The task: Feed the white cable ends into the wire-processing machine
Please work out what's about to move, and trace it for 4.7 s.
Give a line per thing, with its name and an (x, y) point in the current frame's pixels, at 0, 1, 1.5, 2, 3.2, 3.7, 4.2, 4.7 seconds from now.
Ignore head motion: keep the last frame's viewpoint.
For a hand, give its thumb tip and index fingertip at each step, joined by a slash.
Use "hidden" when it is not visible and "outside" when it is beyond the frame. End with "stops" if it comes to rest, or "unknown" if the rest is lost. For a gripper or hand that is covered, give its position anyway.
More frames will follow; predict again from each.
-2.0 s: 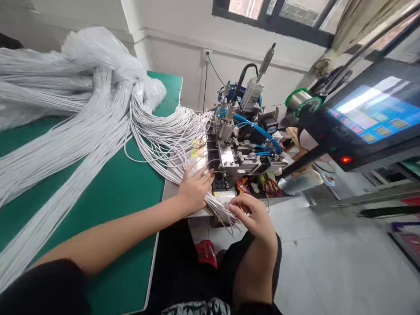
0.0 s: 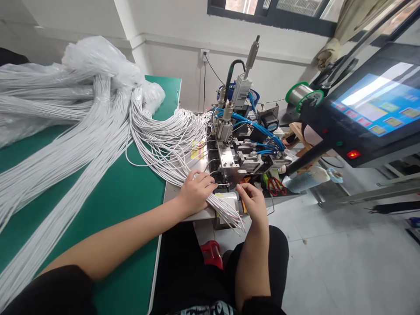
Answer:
white cable: hidden (228, 190) (222, 184) (225, 185) (222, 185) hidden hidden hidden
white cable: hidden hidden hidden hidden (229, 205) (227, 189) (225, 184) (227, 184)
left hand: (210, 190)/(218, 187) (216, 193)/(224, 189) (211, 187)/(217, 184) (209, 192)/(224, 184) (208, 193)/(221, 186) (216, 194)/(227, 188) (211, 191)/(221, 183) (210, 190)/(230, 184)
right hand: (238, 186)/(238, 193) (239, 185)/(239, 189) (234, 182)/(233, 187) (232, 183)/(235, 190) (242, 203)/(241, 208) (239, 183)/(237, 187) (235, 182)/(234, 189) (233, 181)/(235, 190)

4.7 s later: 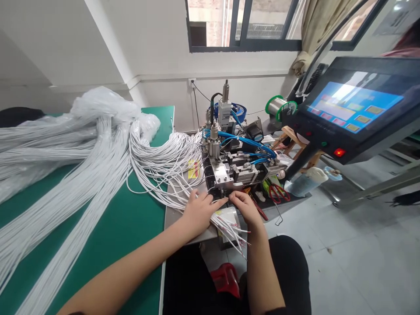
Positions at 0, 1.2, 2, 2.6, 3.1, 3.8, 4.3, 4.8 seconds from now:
white cable: hidden (221, 209) (221, 201) (223, 200) (225, 199) (220, 199) hidden hidden
white cable: hidden hidden hidden hidden hidden (225, 226) (223, 211) (224, 200)
left hand: (209, 208)/(227, 198) (208, 211)/(216, 203) (214, 209)/(219, 202) (207, 211)/(222, 200) (208, 209)/(226, 198) (210, 210)/(217, 202) (209, 210)/(217, 203) (213, 210)/(221, 201)
right hand: (230, 195)/(234, 204) (231, 202)/(233, 208) (231, 192)/(232, 196) (231, 196)/(233, 202) (229, 195)/(233, 203) (235, 235)/(235, 235) (233, 206)/(233, 210) (233, 193)/(233, 198)

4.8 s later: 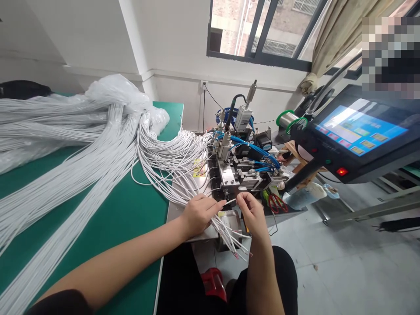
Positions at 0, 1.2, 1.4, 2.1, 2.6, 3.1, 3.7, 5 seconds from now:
white cable: hidden hidden hidden (226, 213) (227, 212) (227, 207) (228, 202) hidden
left hand: (219, 210)/(226, 203) (209, 210)/(222, 203) (211, 209)/(221, 204) (213, 210)/(220, 204) (211, 207)/(222, 203) (215, 208)/(226, 207) (215, 205)/(229, 201) (212, 208)/(220, 204)
right hand: (239, 197)/(238, 202) (240, 203)/(240, 209) (240, 227)/(238, 227) (237, 212)/(236, 217) (238, 208)/(238, 213) (234, 200)/(234, 207) (234, 199)/(235, 206) (227, 209)/(225, 211)

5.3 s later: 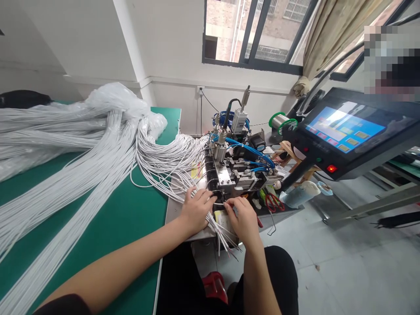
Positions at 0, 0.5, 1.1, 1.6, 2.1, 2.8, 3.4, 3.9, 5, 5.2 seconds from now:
white cable: hidden hidden hidden hidden hidden (230, 222) (227, 206) (226, 205) (228, 200) (225, 199)
left hand: (210, 206)/(217, 199) (213, 207)/(215, 208) (211, 204)/(224, 201) (209, 207)/(224, 200) (207, 209)/(217, 203) (208, 207)/(216, 199) (218, 213)/(221, 207) (216, 207)/(220, 209) (210, 207)/(226, 201) (208, 209)/(221, 202)
right hand: (227, 204)/(226, 208) (226, 203)/(225, 209) (231, 199)/(232, 204) (230, 199)/(232, 205) (240, 224)/(240, 228) (247, 215)/(246, 218) (241, 202)/(237, 202) (234, 203)/(228, 202) (230, 198)/(231, 206) (233, 200)/(234, 209)

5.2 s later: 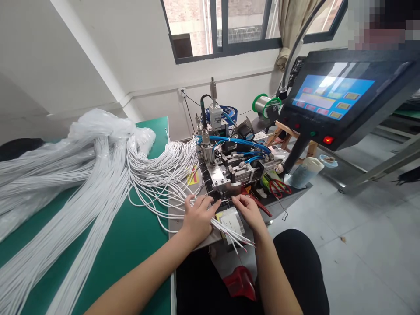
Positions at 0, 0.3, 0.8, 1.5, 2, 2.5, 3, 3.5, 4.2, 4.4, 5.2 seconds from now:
white cable: hidden hidden (231, 219) (223, 207) (224, 202) (224, 199) (225, 200) hidden hidden hidden hidden
left hand: (209, 212)/(221, 202) (211, 211)/(219, 201) (216, 216)/(227, 209) (218, 211)/(220, 211) (213, 212)/(223, 203) (212, 212)/(225, 198) (215, 212)/(224, 200) (214, 205)/(216, 196) (218, 211)/(223, 198) (220, 215)/(224, 203) (215, 212)/(224, 203)
right hand: (232, 197)/(236, 206) (240, 217)/(242, 226) (241, 224)/(242, 229) (232, 202)/(228, 202) (231, 199)/(232, 201) (229, 195)/(233, 202) (229, 196)/(234, 203) (238, 199)/(239, 203) (227, 212)/(221, 211) (236, 202)/(234, 201) (236, 202)/(234, 201)

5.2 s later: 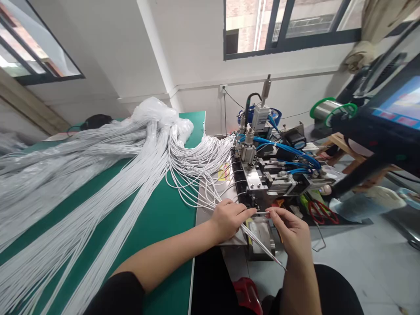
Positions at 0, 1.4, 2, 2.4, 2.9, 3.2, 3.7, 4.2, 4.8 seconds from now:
white cable: (259, 213) (252, 206) hidden hidden hidden hidden hidden hidden hidden
white cable: hidden hidden (251, 227) (255, 208) (253, 212) (257, 208) (257, 208) (252, 208) hidden
left hand: (245, 216)/(255, 210) (239, 212)/(247, 206) (237, 213)/(250, 208) (245, 209)/(249, 207) (243, 211)/(245, 214) (237, 215)/(254, 209) (239, 212)/(259, 207) (237, 213)/(248, 207) (241, 214)/(254, 211)
right hand: (270, 213)/(267, 211) (267, 207)/(268, 215) (259, 233)/(258, 237) (267, 207)/(266, 208) (267, 210)/(259, 208) (264, 208)/(263, 209) (261, 204)/(264, 213) (270, 210)/(271, 220) (270, 254)/(270, 260)

